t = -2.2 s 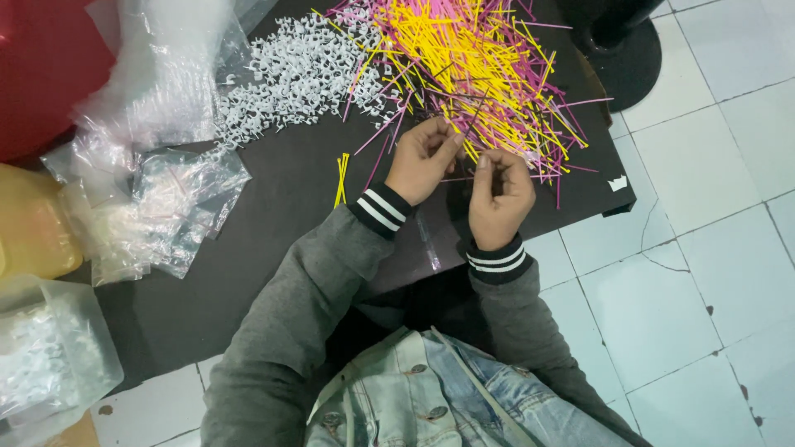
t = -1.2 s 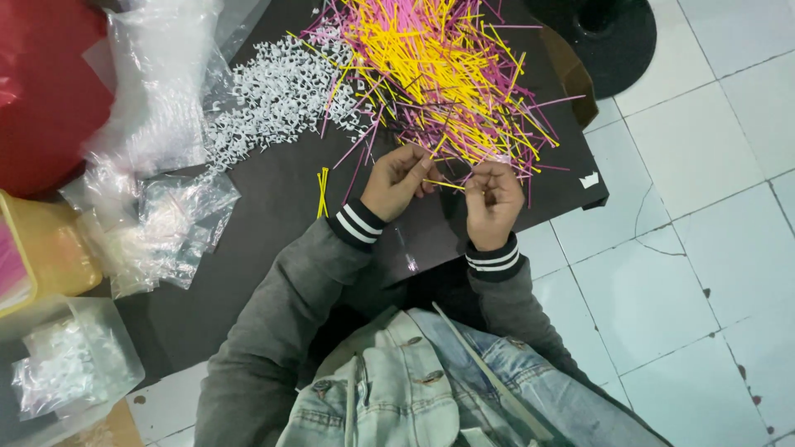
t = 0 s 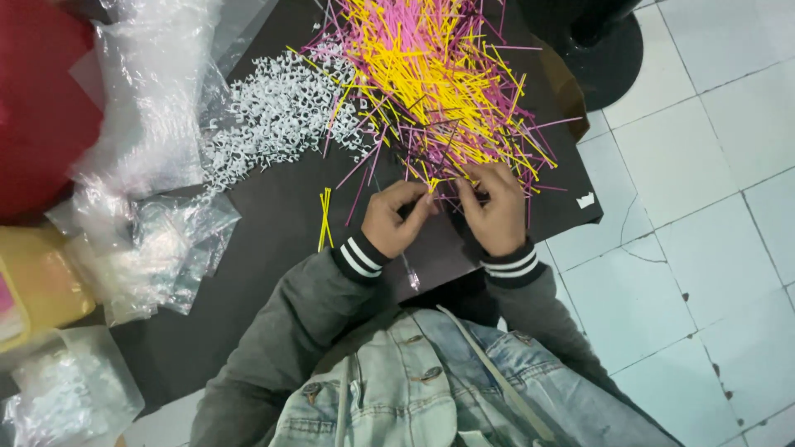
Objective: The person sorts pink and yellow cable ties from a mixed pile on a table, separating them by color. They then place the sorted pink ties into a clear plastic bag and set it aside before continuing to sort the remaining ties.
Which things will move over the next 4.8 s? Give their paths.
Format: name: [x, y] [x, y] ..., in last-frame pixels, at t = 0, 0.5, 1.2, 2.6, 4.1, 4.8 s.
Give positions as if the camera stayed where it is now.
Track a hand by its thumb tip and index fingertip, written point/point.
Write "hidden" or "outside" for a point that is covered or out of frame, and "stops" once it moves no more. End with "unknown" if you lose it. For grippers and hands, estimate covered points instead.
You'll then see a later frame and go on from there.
small bunch of yellow cable ties: [432, 189] [422, 178] [421, 175] [355, 218] [324, 218] [324, 218]
left hand: [433, 196]/[437, 194] [422, 191]/[425, 188] [416, 187]/[426, 178] [327, 241]/[325, 216] [428, 177]/[435, 158] [424, 178]/[431, 158]
right hand: [461, 177]/[464, 163] [462, 152]/[464, 147] [443, 178]/[439, 170] [355, 239]/[360, 249] [462, 167]/[469, 146] [469, 164]/[477, 153]

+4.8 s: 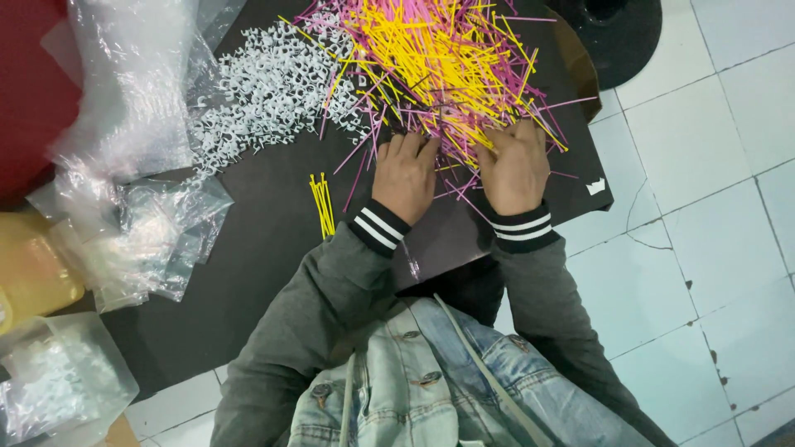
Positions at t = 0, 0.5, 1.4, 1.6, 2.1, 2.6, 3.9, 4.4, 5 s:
small bunch of yellow cable ties: hidden hidden [457, 129] [438, 125] [439, 128] [436, 138] [325, 205] hidden hidden
left hand: [431, 162]/[438, 141] [439, 160]/[446, 147] [449, 141]/[449, 134] [435, 137]/[435, 132] [433, 142]/[435, 137] [436, 148]/[435, 143] [324, 223]/[318, 244] [367, 214]/[355, 215] [453, 131]/[449, 128]
right hand: [478, 147]/[487, 135] [489, 138]/[495, 134] [461, 133]/[453, 121] [472, 122]/[462, 86] [461, 110]/[455, 84] [448, 126]/[438, 116] outside/[361, 445] [438, 165]/[454, 161] [461, 141]/[463, 140]

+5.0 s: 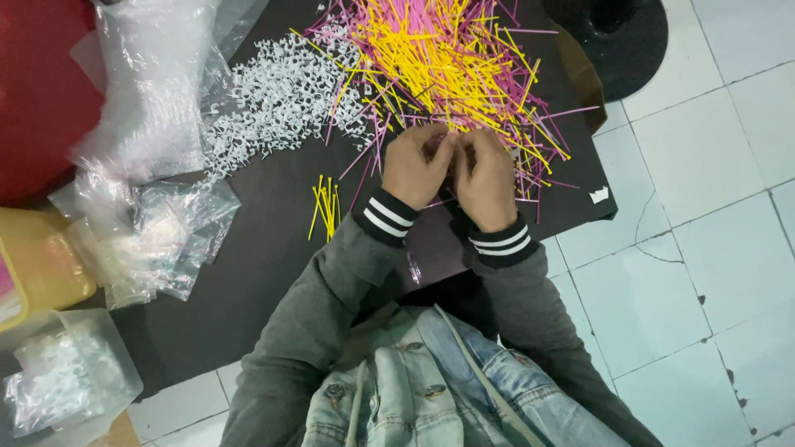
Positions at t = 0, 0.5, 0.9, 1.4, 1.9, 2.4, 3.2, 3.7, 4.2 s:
bunch of yellow cable ties: [453, 129] [414, 106] [418, 111] [427, 114] [446, 117] [446, 121] [460, 126] [443, 119] [442, 117]
left hand: [451, 137]/[448, 134] [416, 117]/[425, 125] [420, 120]/[428, 130] [431, 125]/[437, 127] [444, 131]/[451, 122] [443, 133]/[454, 127] [457, 138]/[462, 128] [442, 130]/[452, 123] [439, 128]/[450, 124]
right hand: [459, 146]/[460, 145] [458, 109]/[460, 105] [490, 125]/[490, 115] [500, 121]/[494, 115] [466, 129]/[457, 121] [508, 143]/[506, 122] [468, 128]/[476, 124] [479, 102]/[488, 95] [477, 100]/[479, 95]

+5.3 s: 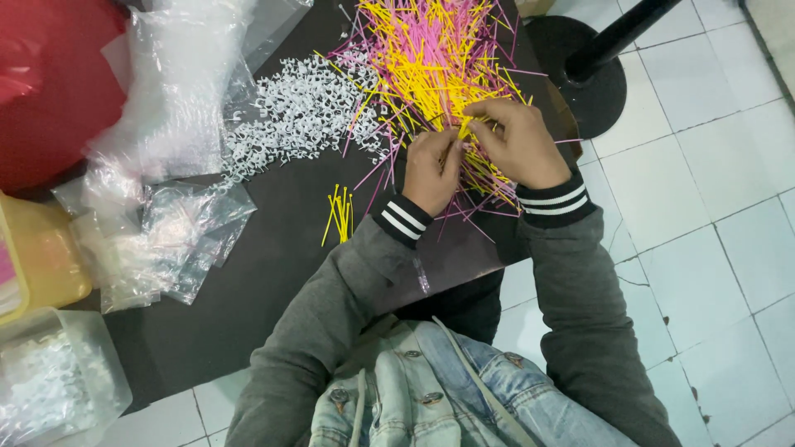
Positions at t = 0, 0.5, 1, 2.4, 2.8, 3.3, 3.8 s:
bunch of yellow cable ties: [463, 129] [462, 129] [443, 136] [344, 212] [344, 212] [344, 212] hidden
left hand: [459, 143]/[463, 137] [456, 141]/[467, 141] [445, 134]/[458, 128] [356, 253]/[322, 236] [351, 249]/[323, 235] [401, 231]/[375, 210] [394, 120]/[391, 114]
right hand: [474, 120]/[465, 110] [478, 123]/[464, 101] [465, 150]/[458, 136] [362, 234]/[357, 222] [395, 213]/[389, 205] [466, 169]/[466, 161] [421, 105]/[438, 116]

